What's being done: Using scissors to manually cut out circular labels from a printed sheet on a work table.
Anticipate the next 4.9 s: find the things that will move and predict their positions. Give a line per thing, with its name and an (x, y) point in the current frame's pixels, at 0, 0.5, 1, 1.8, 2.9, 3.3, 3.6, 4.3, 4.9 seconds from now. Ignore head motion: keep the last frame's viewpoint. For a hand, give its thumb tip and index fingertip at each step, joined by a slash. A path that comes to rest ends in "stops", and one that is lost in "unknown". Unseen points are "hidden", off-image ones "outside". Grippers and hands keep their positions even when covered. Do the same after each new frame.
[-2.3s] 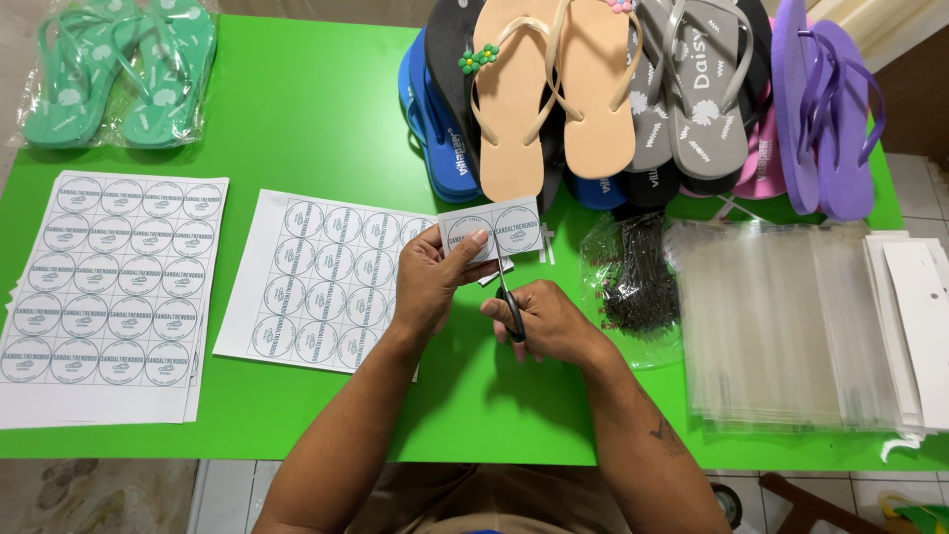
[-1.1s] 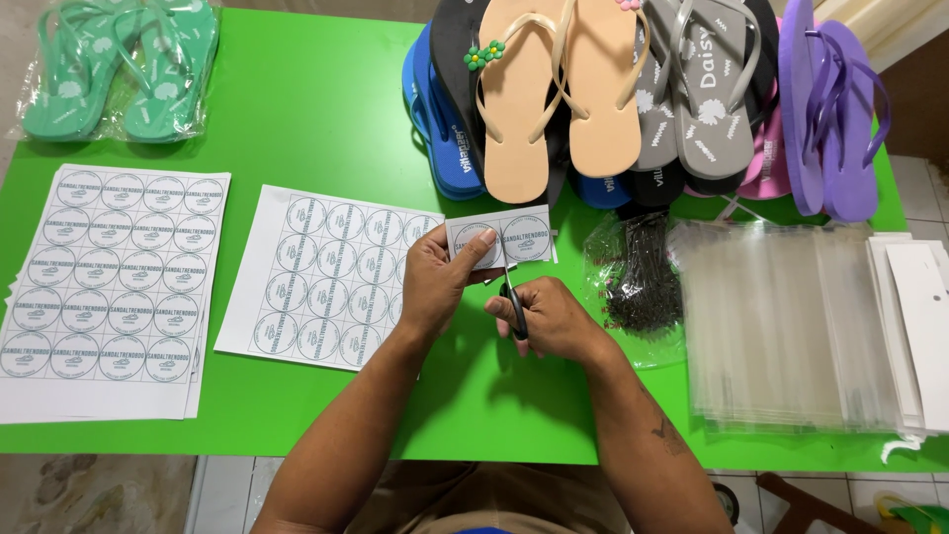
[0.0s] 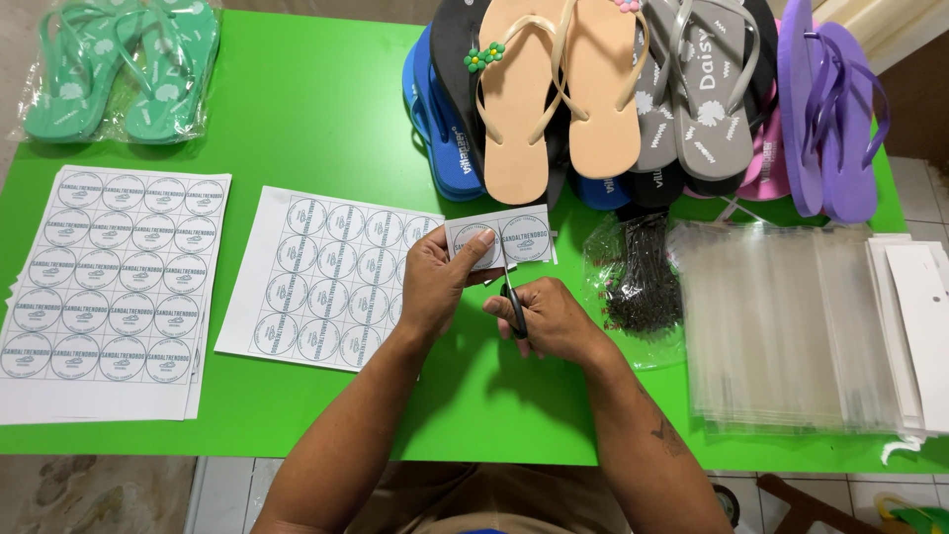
black-handled scissors: (510, 291) (509, 291) (511, 291) (511, 292) (513, 288) (504, 298) (521, 306) (602, 249) (645, 247)
square paper label with round logo: (525, 234) (522, 238) (527, 242) (527, 242) (530, 251) (510, 249) (473, 219) (529, 251) (589, 206)
square paper label with round logo: (473, 242) (471, 246) (475, 248) (473, 250) (477, 253) (466, 260) (428, 241) (433, 245) (398, 233)
left hand: (494, 231)/(489, 232) (494, 232)/(487, 231) (497, 235)/(489, 236) (491, 237)/(483, 239) (497, 243)/(487, 244) (485, 244)/(470, 229) (464, 223)/(439, 204) (459, 240)/(456, 231) (425, 248)/(393, 208)
right hand: (483, 299)/(505, 338) (480, 301)/(505, 339) (482, 301)/(505, 338) (481, 300)/(504, 338) (483, 296)/(508, 335) (477, 314)/(509, 346) (493, 324)/(517, 351) (549, 243)/(577, 230) (597, 223)/(627, 217)

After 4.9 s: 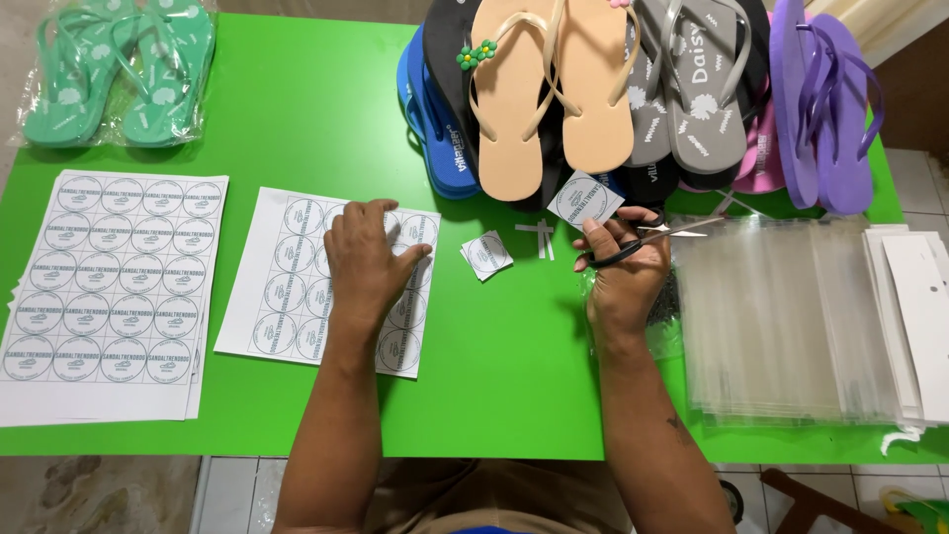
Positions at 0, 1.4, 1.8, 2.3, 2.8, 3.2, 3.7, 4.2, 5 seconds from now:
black-handled scissors: (641, 242) (515, 287) (514, 289) (513, 287) stops
square paper label with round logo: (584, 202) (470, 217) (484, 226) (487, 228) (487, 227) (485, 227) stops
square paper label with round logo: (394, 231) (391, 260) stops
left hand: (421, 247)/(390, 208) (476, 224)/(471, 233) (491, 230)/(484, 240) (492, 234)/(483, 245) (493, 234)/(484, 245) (493, 232)/(484, 244) stops
right hand: (592, 219)/(622, 212) (496, 287)/(495, 319) (490, 290)/(496, 321) (490, 289)/(498, 322) (490, 286)/(497, 322) (489, 286)/(499, 326) (487, 287)/(501, 329) stops

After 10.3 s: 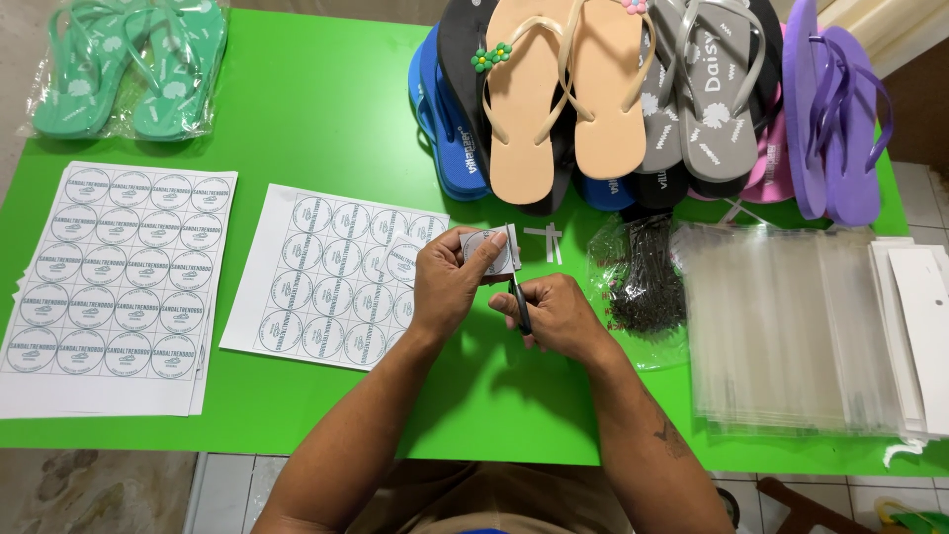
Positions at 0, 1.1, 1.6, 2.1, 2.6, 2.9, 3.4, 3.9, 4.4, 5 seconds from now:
black-handled scissors: (517, 288) (593, 246) (583, 252) (557, 255) (553, 256) (557, 255) (556, 256) (552, 257) (550, 258) (557, 254)
left hand: (503, 237)/(498, 240) (509, 234)/(505, 237) (498, 231)/(498, 214) (497, 286)/(488, 227) (496, 280)/(490, 228) (482, 274)/(484, 221) (471, 273)/(476, 224) (494, 288)/(491, 228) (499, 274)/(491, 222) (404, 235)/(376, 233)
right hand: (491, 297)/(512, 329) (567, 229)/(546, 258) (526, 258)/(552, 245) (518, 258)/(541, 238) (512, 263)/(533, 238) (514, 262)/(537, 237) (514, 264)/(535, 242) (513, 270)/(529, 242) (514, 277)/(526, 244) (520, 265)/(536, 238)

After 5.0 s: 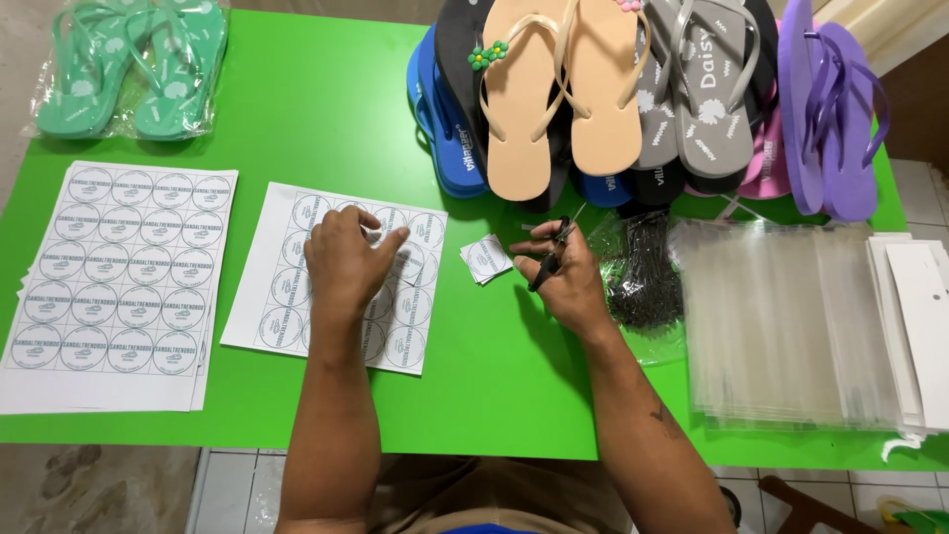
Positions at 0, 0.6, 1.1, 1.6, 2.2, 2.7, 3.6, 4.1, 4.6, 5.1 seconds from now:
black-handled scissors: (555, 251) (556, 250) (557, 252) (586, 243) (591, 245) (517, 288) stops
square paper label with round logo: (401, 250) (404, 244) (492, 263) (517, 260) (518, 260) (470, 213) (489, 232) stops
left hand: (402, 233)/(374, 231) (416, 259)/(393, 241) (511, 283)/(496, 247) (514, 275)/(504, 270) (522, 268)/(512, 271) (474, 218)/(466, 226) (495, 238)/(483, 245) stops
right hand: (517, 262)/(533, 235) (515, 261)/(533, 236) (509, 260)/(537, 238) (536, 242)/(569, 231) (542, 240)/(575, 230) (500, 294)/(493, 319) (495, 298)/(498, 332) stops

